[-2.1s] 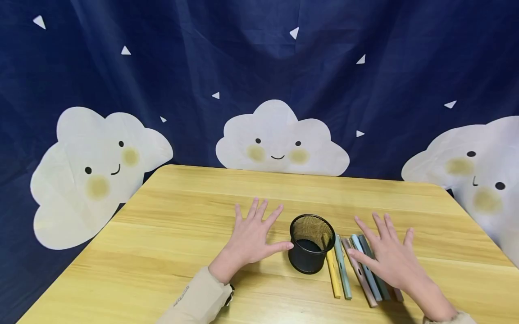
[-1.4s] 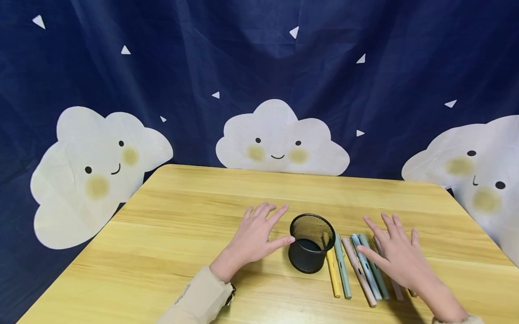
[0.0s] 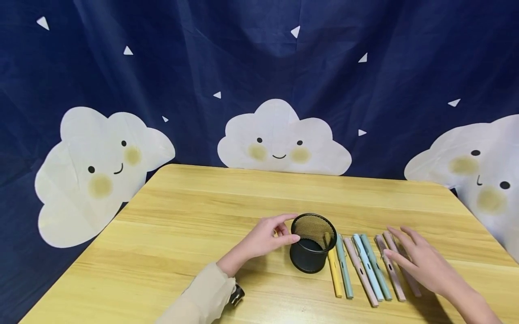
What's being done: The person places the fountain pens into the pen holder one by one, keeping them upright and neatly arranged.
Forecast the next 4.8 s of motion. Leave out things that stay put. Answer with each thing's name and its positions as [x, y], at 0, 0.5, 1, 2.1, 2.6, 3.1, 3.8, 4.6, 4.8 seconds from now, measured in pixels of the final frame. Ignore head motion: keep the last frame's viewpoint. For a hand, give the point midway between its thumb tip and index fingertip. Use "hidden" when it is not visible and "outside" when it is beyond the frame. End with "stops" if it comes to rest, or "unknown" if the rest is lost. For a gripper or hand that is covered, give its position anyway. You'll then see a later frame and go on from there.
pale pink fountain pen: [402, 264] [402, 264] [402, 264] [402, 264] [402, 264] [404, 265] [407, 267] [405, 256] [401, 252]
right hand: [387, 240] [394, 239] [396, 242] [395, 249] [390, 240] [392, 245] [392, 247] [392, 233] [389, 230]

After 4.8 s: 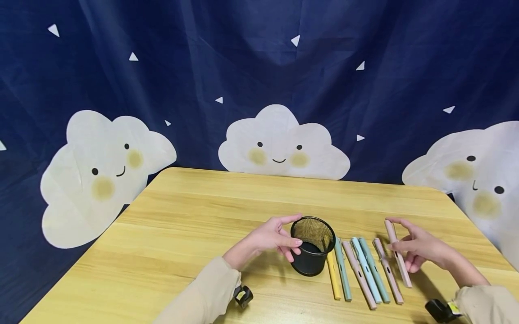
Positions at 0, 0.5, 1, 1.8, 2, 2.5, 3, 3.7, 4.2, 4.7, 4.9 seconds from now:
pale pink fountain pen: [398, 254] [391, 247] [385, 242] [374, 234] [372, 231] [362, 224] [352, 218] [336, 214] [328, 216] [324, 220] [321, 223]
right hand: [387, 232] [385, 227] [379, 223] [368, 214] [366, 210] [359, 204] [349, 197] [338, 192] [330, 197] [324, 200] [322, 202]

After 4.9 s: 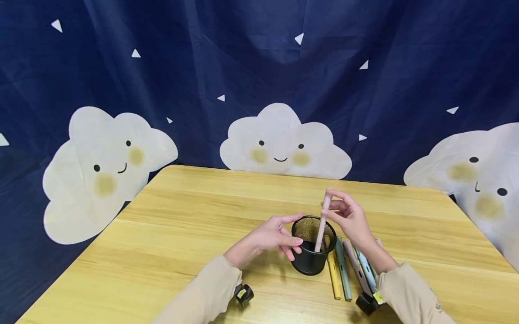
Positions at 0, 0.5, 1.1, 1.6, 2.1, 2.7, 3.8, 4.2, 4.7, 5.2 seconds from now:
pale pink fountain pen: [323, 222] [320, 227] [318, 232] [316, 235] [315, 240] stops
right hand: [324, 202] [320, 208] [318, 214] [317, 218] [317, 224] [321, 222] [341, 226] [348, 230] [356, 233] [365, 237]

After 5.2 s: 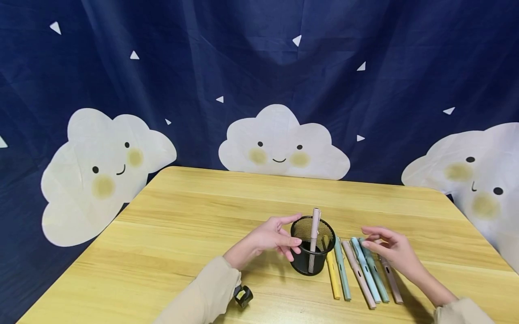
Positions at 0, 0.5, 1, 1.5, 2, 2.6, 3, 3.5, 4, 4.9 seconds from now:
right hand: [363, 237] [372, 240] [377, 244] [382, 247] [382, 250] [376, 250] [380, 249] [379, 250] [380, 252] [383, 246]

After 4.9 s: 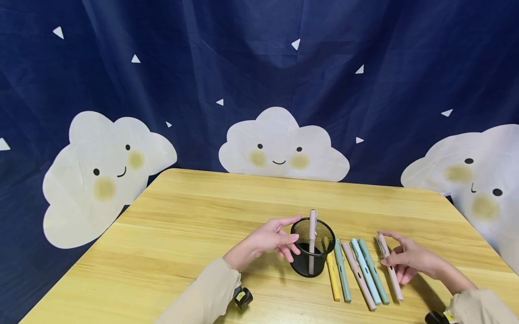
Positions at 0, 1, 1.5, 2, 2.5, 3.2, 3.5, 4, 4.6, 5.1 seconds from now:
pale pink fountain pen: [391, 267] [388, 255] [379, 247] [369, 239] [362, 230] [352, 221] [345, 219] [341, 212] [334, 218] [329, 222]
right hand: [382, 248] [382, 236] [374, 228] [368, 219] [363, 211] [355, 202] [346, 201] [344, 197] [336, 201] [331, 206]

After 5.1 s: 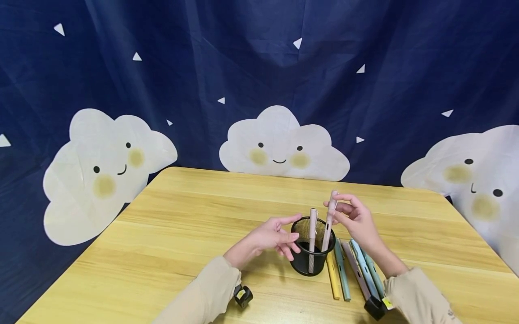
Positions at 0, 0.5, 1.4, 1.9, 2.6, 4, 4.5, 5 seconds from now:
pale pink fountain pen: [329, 221] [325, 229] [322, 235] [319, 240] [315, 240] stops
right hand: [332, 205] [328, 212] [324, 214] [323, 216] [326, 215] [346, 227] [348, 228] [352, 231]

